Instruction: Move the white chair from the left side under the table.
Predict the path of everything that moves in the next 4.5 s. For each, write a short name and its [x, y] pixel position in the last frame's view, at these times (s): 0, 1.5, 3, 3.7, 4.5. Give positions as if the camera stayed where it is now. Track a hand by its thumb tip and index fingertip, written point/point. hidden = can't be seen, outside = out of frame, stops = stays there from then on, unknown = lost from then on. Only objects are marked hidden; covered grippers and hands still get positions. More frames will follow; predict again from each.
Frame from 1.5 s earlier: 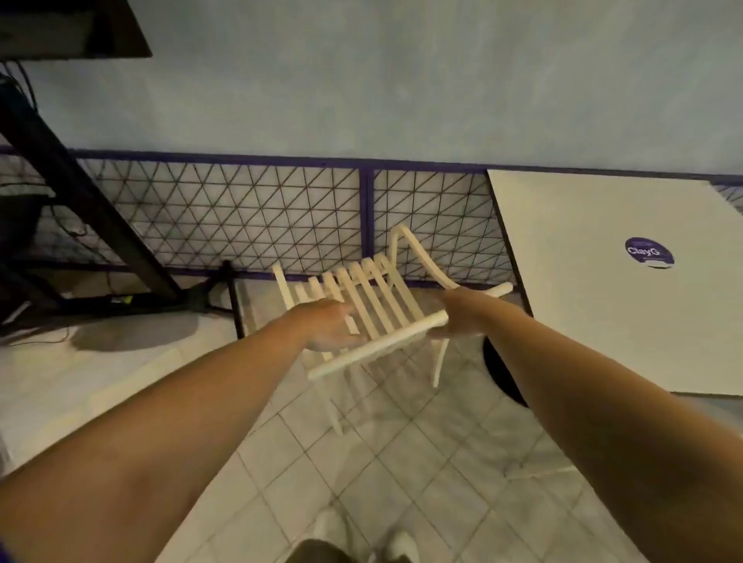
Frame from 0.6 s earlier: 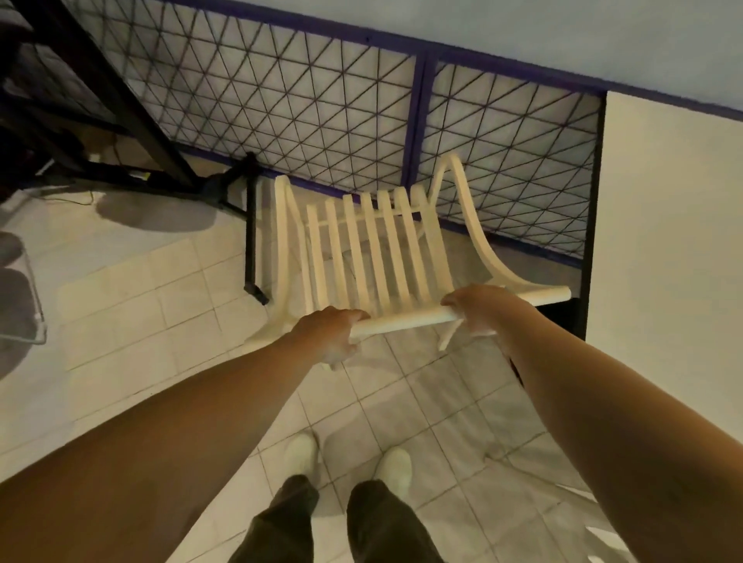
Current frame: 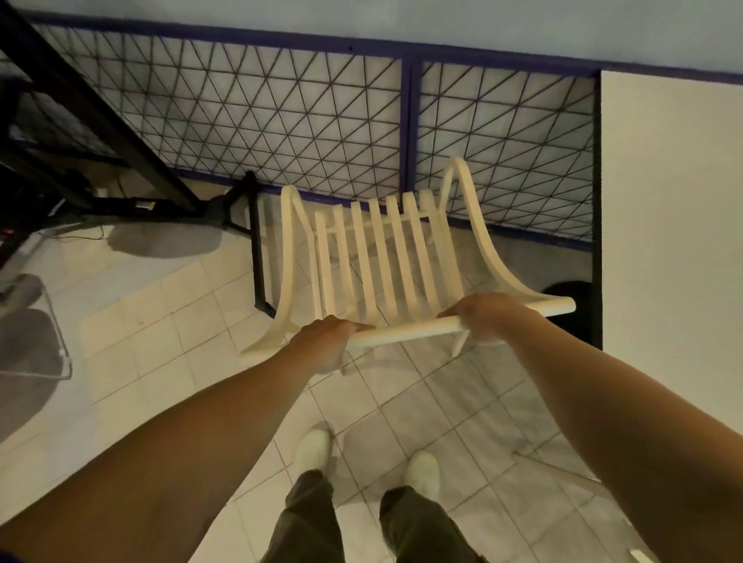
white slatted armchair: [387, 273] [340, 279] [321, 258] [329, 256] [333, 257]
left hand: [334, 351]/[374, 321] [264, 330]/[306, 318] [237, 287]/[280, 291] [244, 256]/[283, 266] [246, 256]/[286, 267]
right hand: [478, 330]/[437, 315] [392, 368]/[370, 333] [342, 359]/[334, 324] [319, 353]/[321, 315] [319, 355]/[326, 316]

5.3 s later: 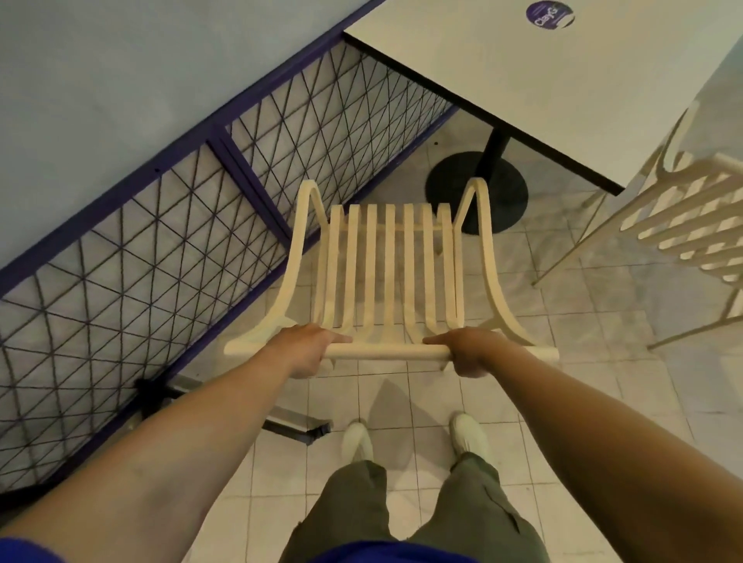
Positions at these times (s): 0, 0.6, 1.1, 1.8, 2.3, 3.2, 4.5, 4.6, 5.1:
white slatted armchair: [390, 284] [396, 281] [397, 282] [363, 273] [363, 272] [352, 273] [346, 276] [347, 277] [539, 172]
left hand: [317, 354]/[354, 332] [301, 312]/[341, 308] [300, 321]/[342, 312] [239, 278]/[286, 284] [231, 275]/[276, 279] [212, 263]/[260, 270] [214, 315]/[252, 285] [220, 317]/[255, 283] [323, 345]/[342, 315]
right hand: [454, 367]/[421, 343] [426, 365]/[404, 342] [444, 375]/[407, 333] [360, 360]/[340, 317] [338, 360]/[328, 315] [315, 358]/[306, 312] [289, 352]/[313, 321] [292, 352]/[315, 322] [361, 356]/[380, 333]

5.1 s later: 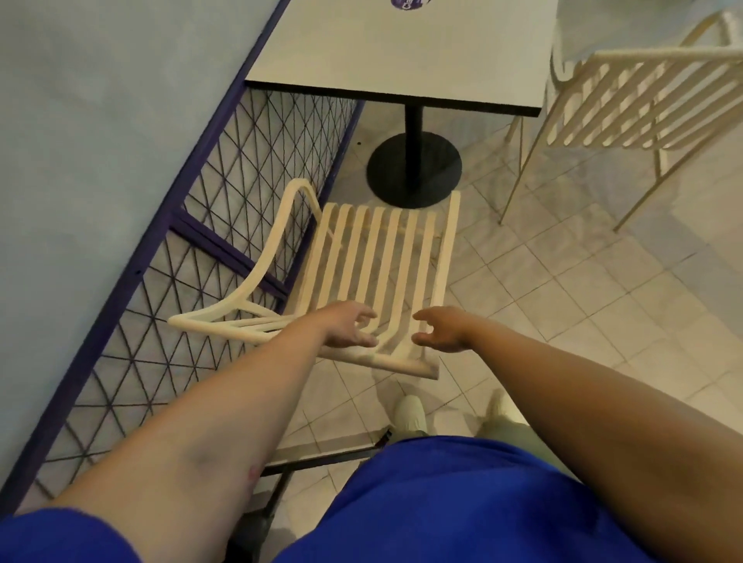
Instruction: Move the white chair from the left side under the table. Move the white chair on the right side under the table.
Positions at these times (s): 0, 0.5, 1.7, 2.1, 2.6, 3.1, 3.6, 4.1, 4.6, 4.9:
white slatted armchair: [633, 110] [633, 110] [633, 110] [621, 97] [600, 125] [598, 130] [595, 125] [601, 117] stops
left hand: [377, 342]/[377, 313] [553, 351]/[538, 321] outside/[721, 151] outside [687, 69]/[685, 66] [658, 75]/[686, 73] [691, 72]/[709, 65] outside outside outside
right hand: [412, 336]/[415, 312] [581, 332]/[581, 315] outside outside outside outside/[735, 70] outside outside outside outside

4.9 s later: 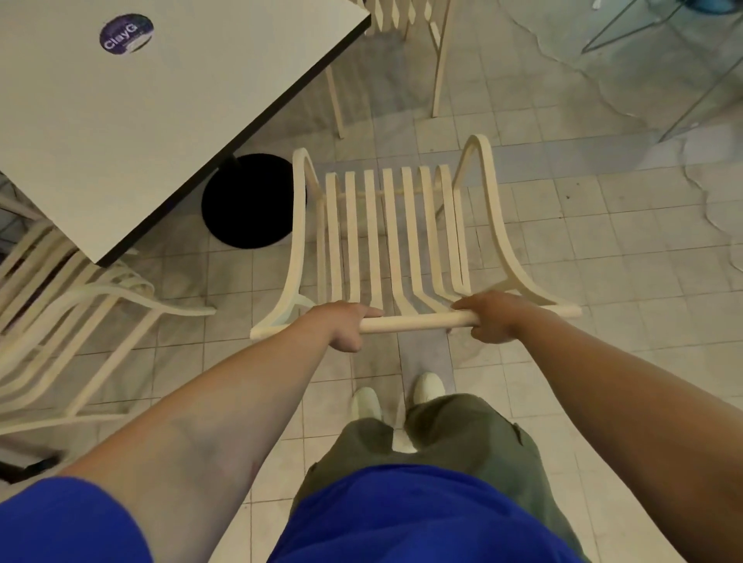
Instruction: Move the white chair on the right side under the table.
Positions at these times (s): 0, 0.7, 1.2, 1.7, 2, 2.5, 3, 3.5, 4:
white slatted armchair: [392, 250] [412, 245] [417, 245] [420, 245] [410, 250] [420, 244] [447, 232] [446, 238] [449, 243]
left hand: [353, 340]/[384, 309] [341, 330]/[383, 306] [377, 347]/[404, 310] [414, 353]/[430, 310] [415, 352]/[430, 309] [416, 350]/[427, 310] [444, 346]/[450, 304] [460, 351]/[460, 306] [457, 361]/[461, 310]
right hand: [475, 330]/[451, 308] [487, 325]/[443, 303] [509, 299]/[461, 290] [528, 268]/[480, 269] [528, 263]/[480, 256] [527, 269]/[481, 268] [542, 249]/[494, 257] [551, 240]/[502, 250] [555, 238]/[507, 253]

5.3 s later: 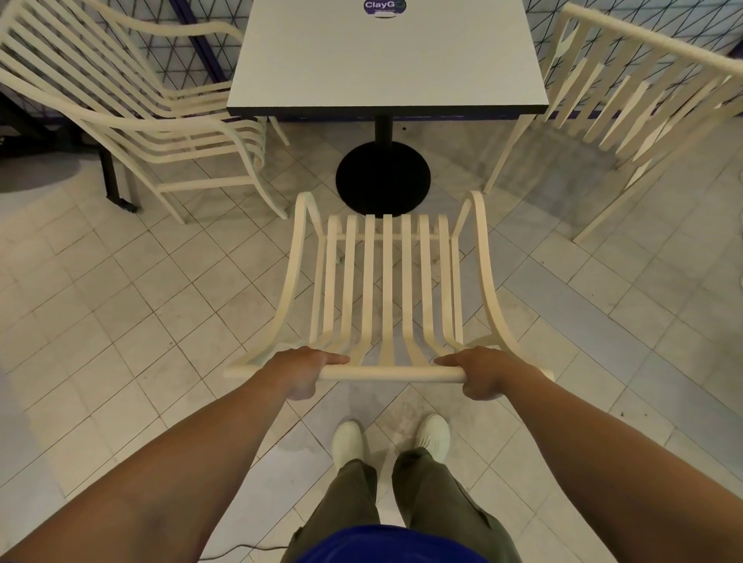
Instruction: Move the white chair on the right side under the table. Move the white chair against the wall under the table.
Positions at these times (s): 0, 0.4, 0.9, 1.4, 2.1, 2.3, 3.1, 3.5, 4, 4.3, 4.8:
white slatted armchair: [387, 296] [387, 295] [386, 296] [386, 290] [387, 292] [387, 291] [367, 272] stops
left hand: [304, 380]/[349, 354] [306, 378]/[352, 354] [304, 381]/[350, 355] [303, 367]/[348, 344] [342, 385]/[345, 347] [343, 381]/[347, 344] [494, 388]/[495, 360] [643, 436]/[626, 403] [689, 344]/[669, 323] [696, 249]/[675, 236] [707, 150]/[684, 143]
right hand: [466, 388]/[435, 355] [467, 387]/[426, 357] [467, 388]/[425, 357] [462, 379]/[423, 349] [437, 378]/[426, 335] [430, 377]/[423, 332] [558, 411]/[558, 371] [710, 456]/[693, 412] outside/[735, 333] outside/[742, 246] outside

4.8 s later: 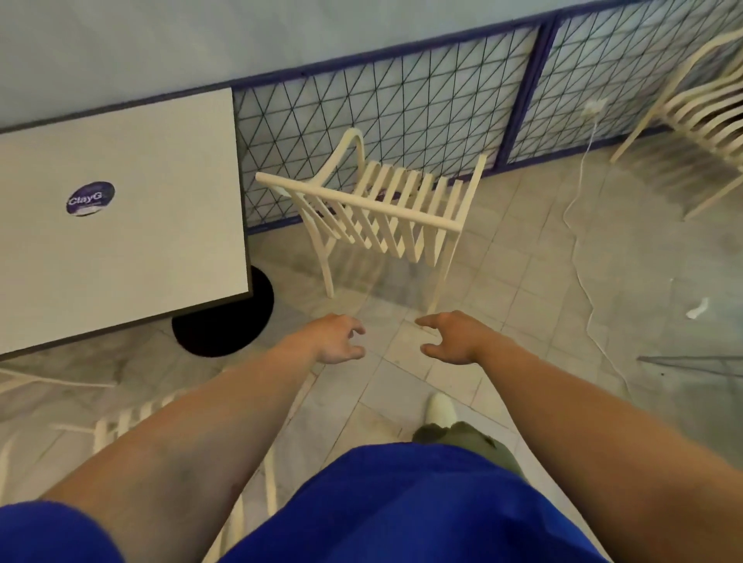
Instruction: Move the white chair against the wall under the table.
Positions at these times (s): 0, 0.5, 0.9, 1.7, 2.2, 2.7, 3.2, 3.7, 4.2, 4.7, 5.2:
white slatted armchair: [389, 209] [389, 209] [389, 208] [392, 218] [396, 223] [401, 229] [402, 233] [397, 233] [385, 235] [373, 243] [371, 244]
left hand: [366, 351]/[362, 330] [352, 236]/[348, 216] [317, 201]/[333, 193] [313, 210]/[343, 206] [357, 240]/[378, 231] [379, 253]/[403, 236] [381, 258]/[401, 239] [380, 252]/[402, 237] [392, 264]/[407, 242] [412, 268]/[416, 243] [425, 263]/[418, 241]
right hand: [423, 346]/[418, 317] [411, 230]/[406, 210] [389, 221]/[387, 206] [408, 229]/[392, 215] [458, 229]/[430, 221] [484, 225]/[452, 222] [474, 233]/[454, 222] [485, 226]/[454, 224] [484, 214]/[453, 218] [479, 196]/[450, 210] [476, 201]/[452, 203]

